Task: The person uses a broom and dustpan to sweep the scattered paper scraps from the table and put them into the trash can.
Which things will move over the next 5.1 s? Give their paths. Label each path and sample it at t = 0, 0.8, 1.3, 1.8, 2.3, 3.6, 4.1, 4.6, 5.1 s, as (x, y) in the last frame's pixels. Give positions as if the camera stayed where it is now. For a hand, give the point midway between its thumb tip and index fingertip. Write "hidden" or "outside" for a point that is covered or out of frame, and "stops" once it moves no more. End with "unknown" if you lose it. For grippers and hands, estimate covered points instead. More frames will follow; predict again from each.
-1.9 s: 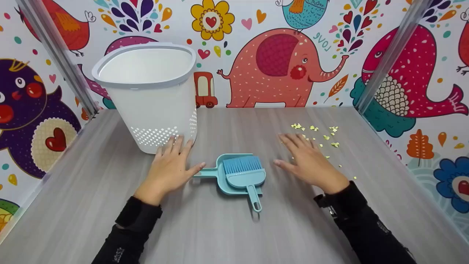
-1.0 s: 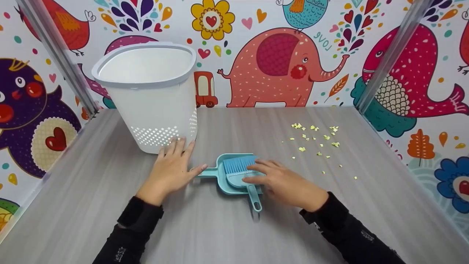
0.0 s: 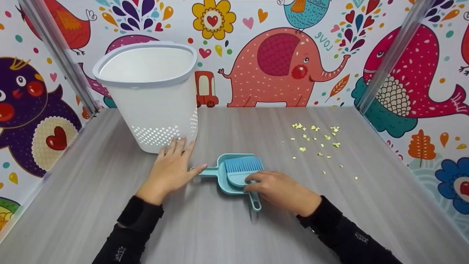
small teal hand brush: (246, 177) (245, 171) (254, 160) (279, 155) (282, 164) (284, 167) (283, 168) (285, 173) (288, 168)
right hand: (251, 193) (253, 180) (261, 166) (282, 149) (286, 156) (280, 157) (277, 159) (278, 163) (283, 155)

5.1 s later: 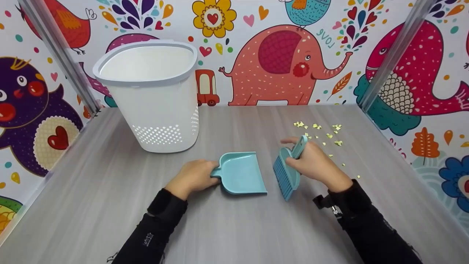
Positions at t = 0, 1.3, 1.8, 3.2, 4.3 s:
small teal hand brush: (289, 167) (344, 141) (349, 145) (318, 145) (326, 143)
bunch of yellow paper scraps: (322, 151) (322, 151) (322, 151) (311, 152) (303, 156)
right hand: (285, 154) (343, 136) (354, 149) (320, 153) (326, 146)

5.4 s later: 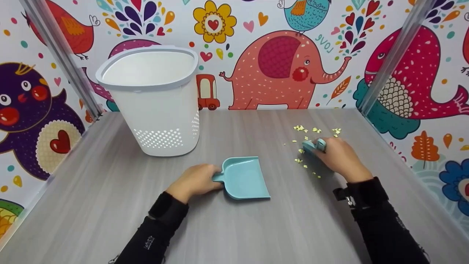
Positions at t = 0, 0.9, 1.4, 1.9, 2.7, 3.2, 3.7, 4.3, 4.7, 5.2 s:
small teal hand brush: (312, 148) (307, 154) (319, 158) (331, 161) (312, 162) (312, 153) (305, 148) (296, 153) (292, 156) (290, 156)
bunch of yellow paper scraps: (301, 159) (298, 162) (298, 162) (298, 162) (297, 162) (297, 163) (297, 163) (296, 163) (295, 166) (294, 169)

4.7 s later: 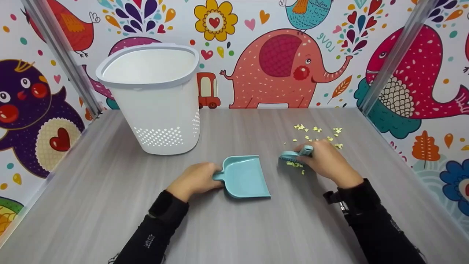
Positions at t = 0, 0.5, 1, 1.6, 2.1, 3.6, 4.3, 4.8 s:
small teal hand brush: (293, 155) (291, 155) (309, 150) (305, 150) (292, 153) (296, 149) (285, 156) (273, 161)
bunch of yellow paper scraps: (295, 165) (294, 168) (294, 168) (294, 168) (290, 168) (279, 174) stops
right hand: (295, 160) (292, 159) (310, 153) (308, 158) (294, 163) (299, 156) (289, 166) (278, 172)

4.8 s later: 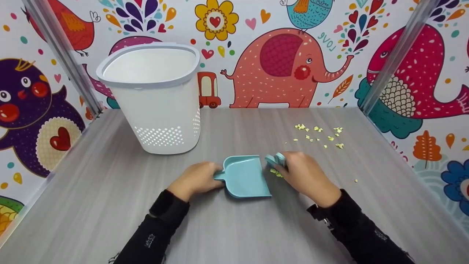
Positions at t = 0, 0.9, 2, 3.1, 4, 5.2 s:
small teal hand brush: (274, 161) (279, 156) (267, 165) (266, 157) (272, 164) (265, 164)
bunch of yellow paper scraps: (276, 173) (272, 177) (269, 177) (252, 182) (251, 182) (246, 184)
right hand: (279, 172) (280, 164) (272, 176) (268, 164) (278, 174) (263, 167)

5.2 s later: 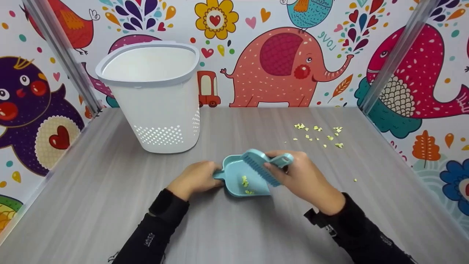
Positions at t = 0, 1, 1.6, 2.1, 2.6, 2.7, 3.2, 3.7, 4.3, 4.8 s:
small teal hand brush: (265, 164) (294, 162) stops
teal plastic dustpan: (243, 176) (243, 176) (240, 172) (232, 156) (213, 121) (205, 110) (162, 65) (149, 56) (142, 56) (146, 61)
bunch of yellow paper scraps: (245, 183) (246, 183) (243, 179) (235, 163) (216, 127) (209, 116) (167, 67) (154, 61) (151, 70) hidden
left hand: (219, 186) (222, 185) (217, 179) (206, 168) (182, 136) (175, 124) (134, 75) (121, 67) (116, 67) (121, 73)
right hand: (263, 166) (294, 161) stops

